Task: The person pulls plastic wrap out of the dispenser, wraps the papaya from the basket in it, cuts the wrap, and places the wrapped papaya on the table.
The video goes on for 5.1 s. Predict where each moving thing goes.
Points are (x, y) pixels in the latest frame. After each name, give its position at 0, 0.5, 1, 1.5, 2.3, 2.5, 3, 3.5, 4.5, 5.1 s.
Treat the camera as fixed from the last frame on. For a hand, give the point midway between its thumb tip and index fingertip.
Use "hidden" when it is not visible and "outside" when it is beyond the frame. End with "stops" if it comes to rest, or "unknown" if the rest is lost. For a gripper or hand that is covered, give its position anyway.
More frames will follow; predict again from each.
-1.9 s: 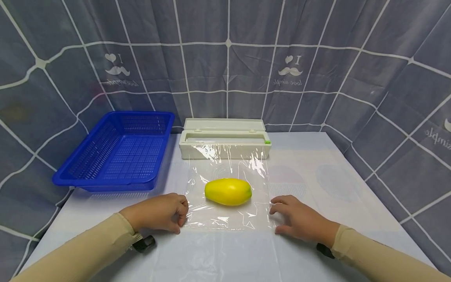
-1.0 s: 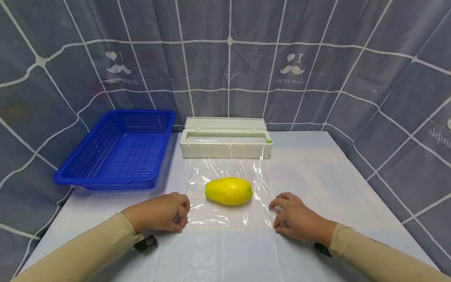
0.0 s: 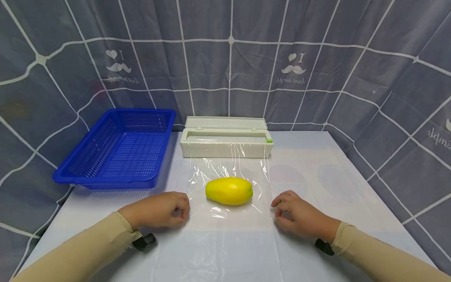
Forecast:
yellow papaya: (230, 191) (230, 191) (229, 188) (229, 184) (230, 177) stops
clear plastic wrap sheet: (230, 187) (229, 180) (229, 175) (229, 172) stops
left hand: (180, 223) (179, 210) (182, 198) (191, 183) (194, 170) (194, 170) (195, 172) (196, 173) (216, 180) (215, 178)
right hand: (277, 221) (280, 210) (280, 200) (277, 184) (272, 173) (271, 174) (270, 177) (270, 177) (270, 171) (242, 181)

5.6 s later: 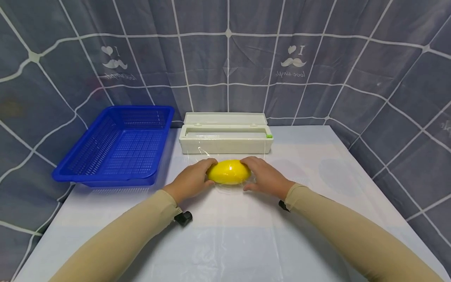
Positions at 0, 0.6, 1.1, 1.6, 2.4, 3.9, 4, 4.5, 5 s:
yellow papaya: (228, 172) (230, 172) (229, 172) (230, 170) (229, 167) (230, 158) (230, 158) (228, 154) (229, 153)
clear plastic wrap sheet: (228, 165) (228, 165) (228, 165) (228, 163) (228, 161) (229, 154) stops
left hand: (214, 173) (215, 173) (215, 172) (214, 170) (212, 168) (216, 157) stops
right hand: (239, 176) (242, 172) (236, 175) (239, 173) (240, 168) (240, 155) (240, 154) (235, 155) (236, 153)

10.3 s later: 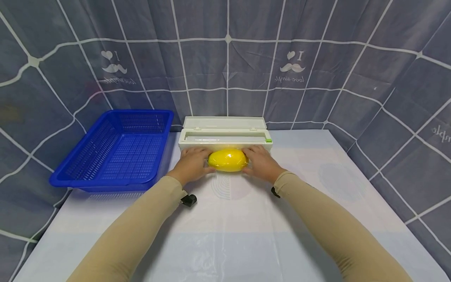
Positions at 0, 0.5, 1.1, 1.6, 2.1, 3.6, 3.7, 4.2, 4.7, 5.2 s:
left hand: (212, 161) (213, 161) (210, 153) (205, 145) (202, 143) (269, 142) (269, 142) (268, 145) (265, 140) (264, 140)
right hand: (239, 161) (239, 162) (242, 157) (260, 141) (265, 139) stops

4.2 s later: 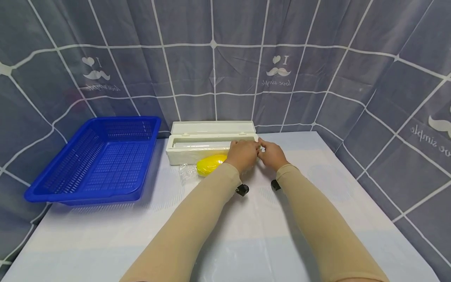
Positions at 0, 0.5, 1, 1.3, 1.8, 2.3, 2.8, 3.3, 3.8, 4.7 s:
green slide cutter: (259, 146) (258, 146) (256, 147) (255, 145) (247, 145) (238, 145) (226, 145) (218, 145) (213, 145) (184, 146)
left hand: (257, 149) (253, 144) (253, 144) (251, 145) (244, 144) (236, 144) (223, 145) (216, 145) (210, 144) (179, 145)

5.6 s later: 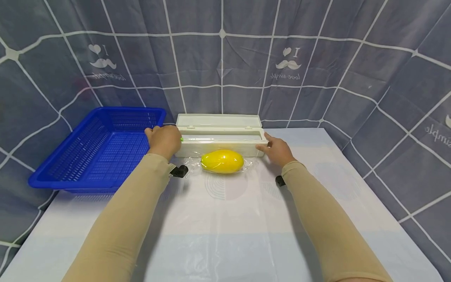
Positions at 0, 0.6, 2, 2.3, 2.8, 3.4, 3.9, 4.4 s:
clear plastic wrap sheet: (222, 159) (222, 159) (222, 159) (222, 159) (220, 159) (219, 161) (219, 165) (219, 168)
left hand: (173, 139) (168, 138) (183, 136) (186, 141) (183, 141) (181, 144) (180, 154) (180, 160)
right hand: (259, 139) (259, 138) (259, 139) (259, 139) (256, 138) (254, 148) (254, 157) (256, 162)

